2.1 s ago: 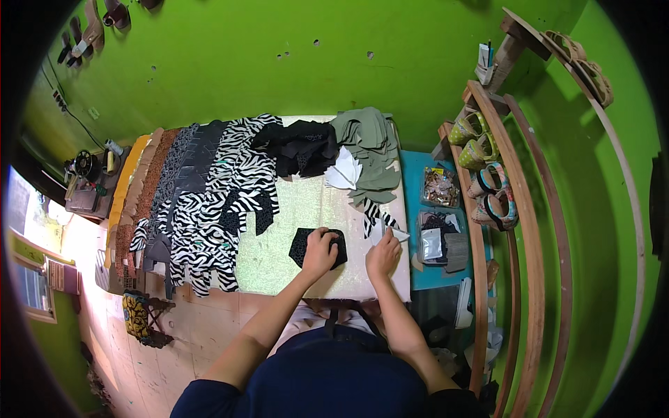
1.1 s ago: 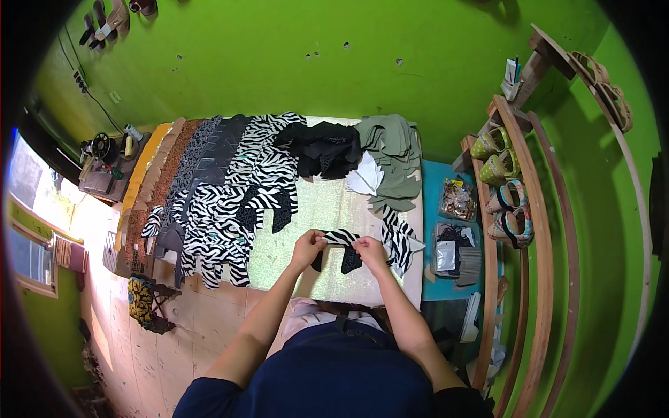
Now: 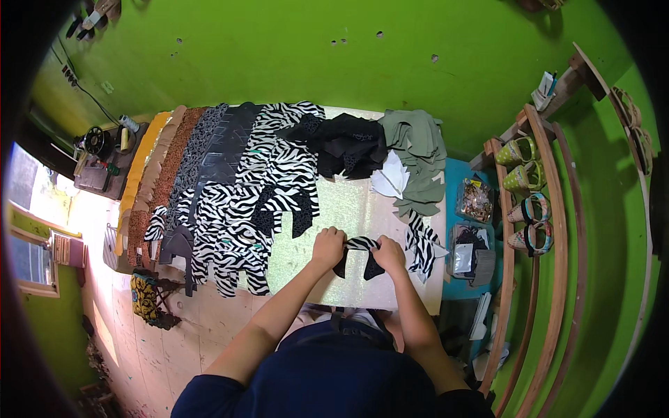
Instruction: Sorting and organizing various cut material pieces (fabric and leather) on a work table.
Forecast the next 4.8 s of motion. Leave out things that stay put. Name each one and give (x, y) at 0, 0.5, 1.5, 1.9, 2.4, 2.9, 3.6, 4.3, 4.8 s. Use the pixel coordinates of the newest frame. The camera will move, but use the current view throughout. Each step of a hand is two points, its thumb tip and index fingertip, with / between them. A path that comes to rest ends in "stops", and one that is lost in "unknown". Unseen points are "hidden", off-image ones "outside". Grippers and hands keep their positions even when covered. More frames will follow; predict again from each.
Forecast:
black U-shaped fabric piece: (372, 263) (294, 227) (303, 224) stops
zebra-print fabric strip: (361, 243) (293, 212) (287, 208) stops
black U-shaped fabric piece: hidden hidden hidden (302, 135) (319, 157) (357, 245) (350, 246) (371, 265) (369, 266)
zebra-print fabric strip: hidden hidden hidden hidden hidden hidden (428, 255) (384, 258) (359, 248)
left hand: (345, 244)/(342, 240) (280, 218)/(270, 209) (287, 160)/(287, 154) (283, 134)/(283, 126) (308, 163)/(306, 156) (345, 241)/(343, 236) (397, 256)/(392, 246) (365, 250)/(363, 249) (341, 245)/(336, 245)
right hand: (371, 250)/(379, 244) (310, 220)/(317, 213) (303, 144)/(309, 137) (304, 126)/(307, 122) (325, 148)/(321, 144) (373, 245)/(375, 239) (417, 256)/(428, 244) (385, 256)/(387, 249) (369, 248)/(369, 242)

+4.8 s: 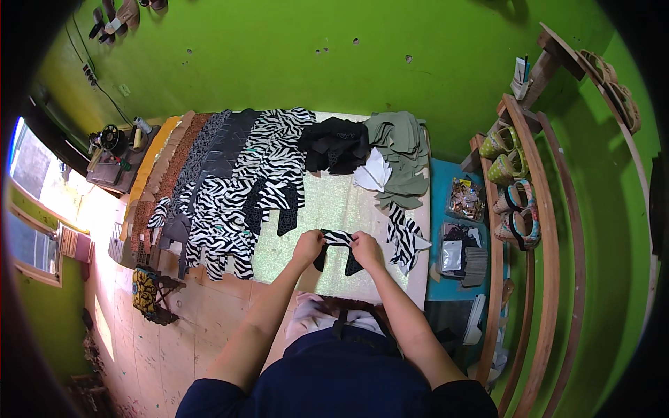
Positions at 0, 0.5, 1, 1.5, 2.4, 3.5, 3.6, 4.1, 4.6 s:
black U-shaped fabric piece: (352, 260) (354, 263) (354, 260) (316, 240) (285, 232) hidden hidden hidden hidden
zebra-print fabric strip: (338, 237) (341, 238) (341, 237) (311, 229) (267, 207) stops
black U-shaped fabric piece: hidden hidden hidden hidden hidden (341, 155) (342, 164) (309, 225) (331, 251)
left hand: (326, 239)/(321, 239) (325, 242)/(322, 234) (328, 241)/(330, 231) (308, 236)/(301, 220) (263, 210)/(264, 202) (336, 172)/(325, 150) (338, 177)/(330, 162) (315, 225)/(307, 220) (319, 250)/(325, 244)
right hand: (352, 242)/(354, 237) (354, 247)/(360, 237) (356, 247)/(362, 240) (333, 232)/(339, 227) (291, 218)/(297, 206) (358, 162)/(345, 149) (361, 169)/(349, 157) (346, 216)/(352, 199) (342, 260)/(346, 256)

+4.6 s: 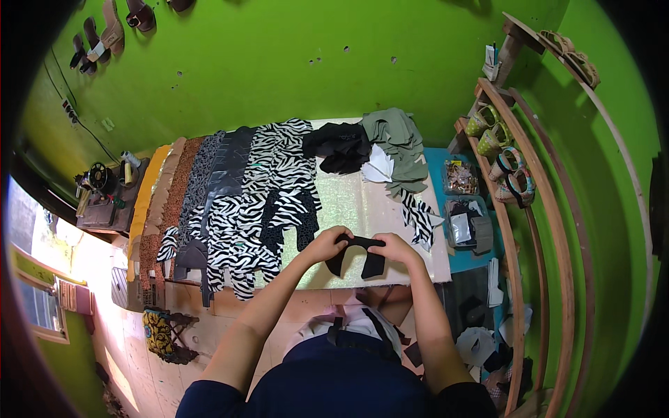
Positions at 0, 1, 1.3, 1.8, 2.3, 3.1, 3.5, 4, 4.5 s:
black U-shaped fabric piece: (359, 243) (381, 236) (381, 236) (381, 246) (380, 247) (308, 238) stops
zebra-print fabric strip: hidden (390, 205) (377, 217) (364, 231) (364, 231) (296, 223) (290, 226) stops
left hand: (347, 245)/(351, 239) (381, 211)/(370, 200) (365, 223)/(362, 225) (353, 235)/(344, 238) (353, 237)/(351, 226) (282, 226)/(274, 222) (277, 234)/(271, 225) (316, 201)/(315, 191) (337, 162)/(335, 152)
right hand: (369, 250)/(372, 246) (394, 216)/(396, 195) (383, 226)/(378, 207) (372, 237)/(377, 227) (372, 238)/(374, 224) (313, 227)/(315, 218) (310, 231)/(311, 215) (340, 185)/(343, 180) (342, 154)/(343, 148)

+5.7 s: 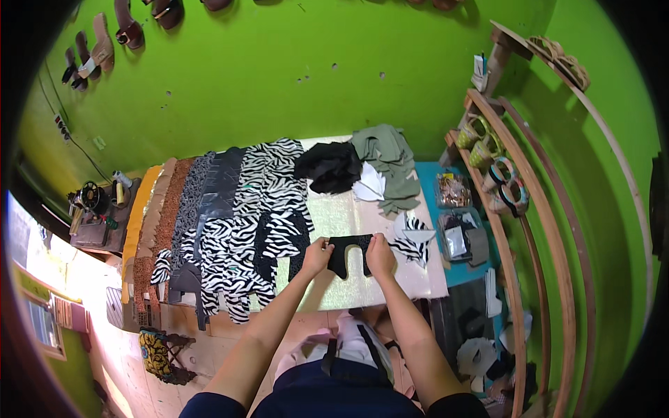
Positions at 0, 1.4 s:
black U-shaped fabric piece: (350, 245) (368, 263)
left hand: (334, 245)/(328, 241) (339, 253)/(335, 256)
right hand: (374, 239)/(377, 237) (362, 251)/(368, 249)

